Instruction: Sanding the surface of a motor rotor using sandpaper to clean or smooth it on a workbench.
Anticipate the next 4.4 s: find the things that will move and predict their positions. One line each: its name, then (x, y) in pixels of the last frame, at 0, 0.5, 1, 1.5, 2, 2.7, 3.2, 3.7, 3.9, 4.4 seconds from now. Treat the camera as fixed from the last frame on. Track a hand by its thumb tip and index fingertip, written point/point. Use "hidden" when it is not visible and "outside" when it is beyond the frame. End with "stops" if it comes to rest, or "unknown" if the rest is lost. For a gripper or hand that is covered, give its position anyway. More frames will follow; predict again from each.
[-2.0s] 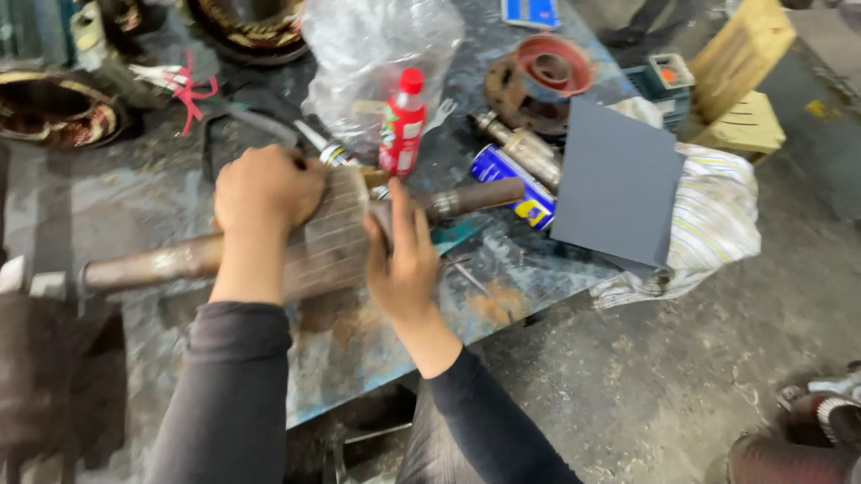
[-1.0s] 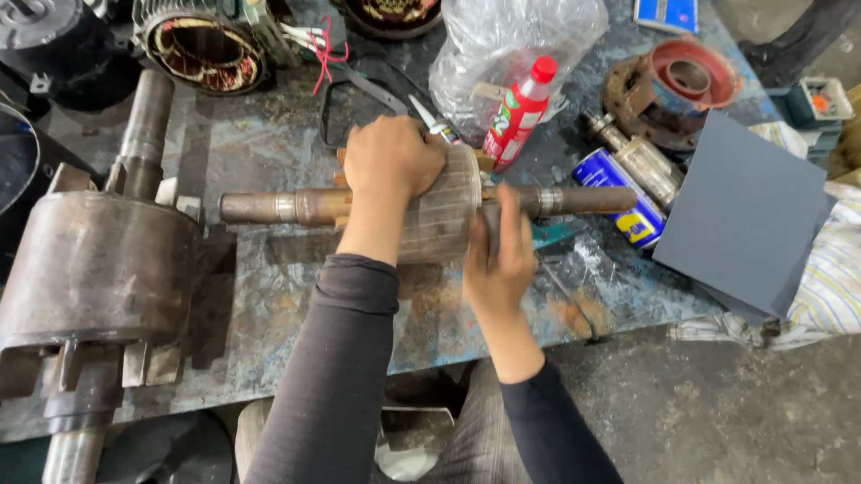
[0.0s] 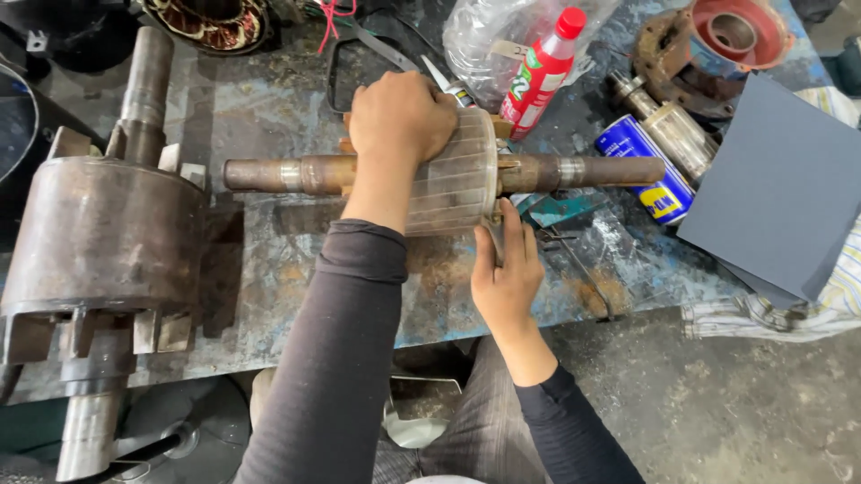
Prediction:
rusty ribbed motor rotor with shaft: (437, 172) (437, 172) (438, 171) (438, 171) (436, 175) (442, 169) (434, 178) (444, 235) (448, 244) (442, 228)
folded worn sandpaper piece: (495, 242) (499, 232) (494, 243) (501, 225) (497, 237) (493, 247) (525, 264) (514, 209) (507, 236) (494, 295)
left hand: (438, 98)/(425, 120) (434, 98)/(422, 121) (440, 97)/(426, 121) (438, 96)/(426, 117) (437, 100)/(424, 107) (434, 96)/(418, 120) (431, 109)/(424, 118) (443, 218)/(428, 185) (436, 205)/(419, 188) (428, 169)/(418, 162)
right hand: (483, 233)/(502, 204) (484, 229)/(505, 193) (481, 239)/(503, 209) (491, 216)/(518, 182) (488, 226)/(511, 198) (488, 230)/(512, 198) (513, 254)/(539, 221) (502, 199)/(515, 158) (478, 147)/(477, 126) (452, 202)/(444, 161)

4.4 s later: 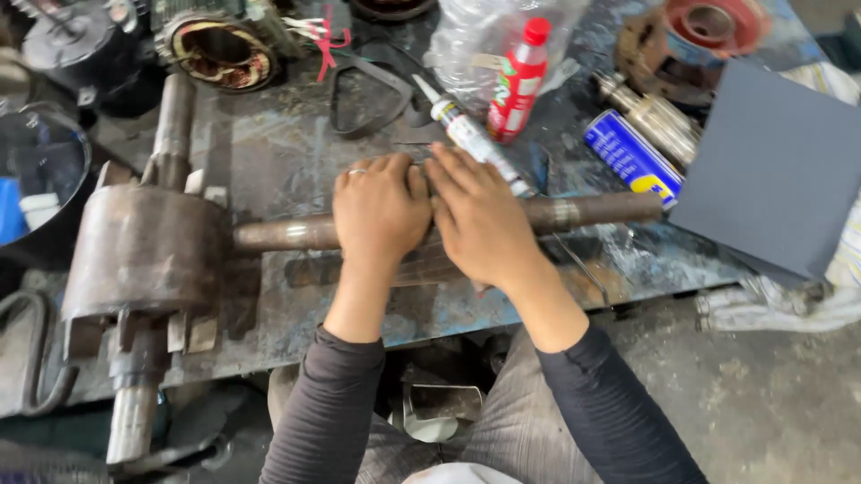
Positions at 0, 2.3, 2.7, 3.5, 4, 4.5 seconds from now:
rusty ribbed motor rotor with shaft: (430, 226) (377, 252) (366, 254) (397, 221) (407, 216) (403, 217)
folded worn sandpaper piece: (480, 284) hidden hidden hidden (455, 203) (500, 238)
left hand: (415, 174)/(407, 170) (309, 205)/(318, 217) (304, 207)/(316, 220) (322, 201)/(317, 219) (323, 199)/(318, 215) (329, 167)/(327, 176)

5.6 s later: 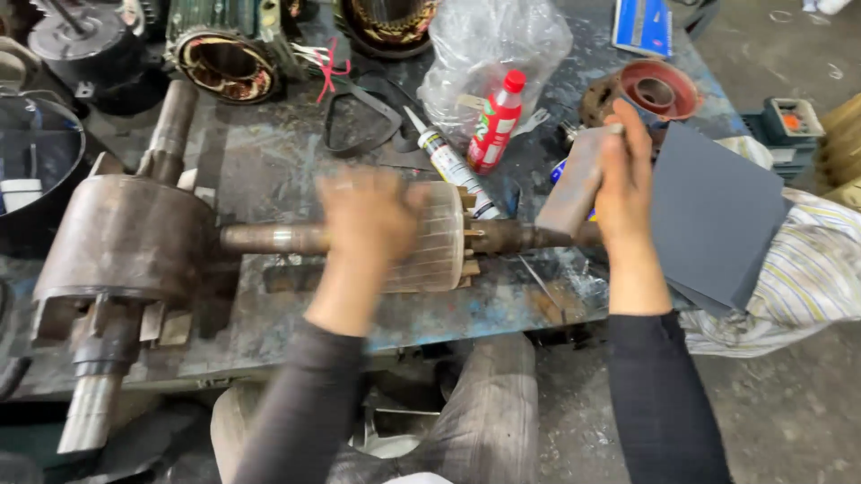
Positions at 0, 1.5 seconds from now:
rusty ribbed motor rotor with shaft: (410, 238) (383, 249)
folded worn sandpaper piece: (574, 181) (469, 204)
left hand: (413, 189)/(386, 181) (246, 270)/(285, 222)
right hand: (612, 146)/(622, 112) (430, 311)/(415, 240)

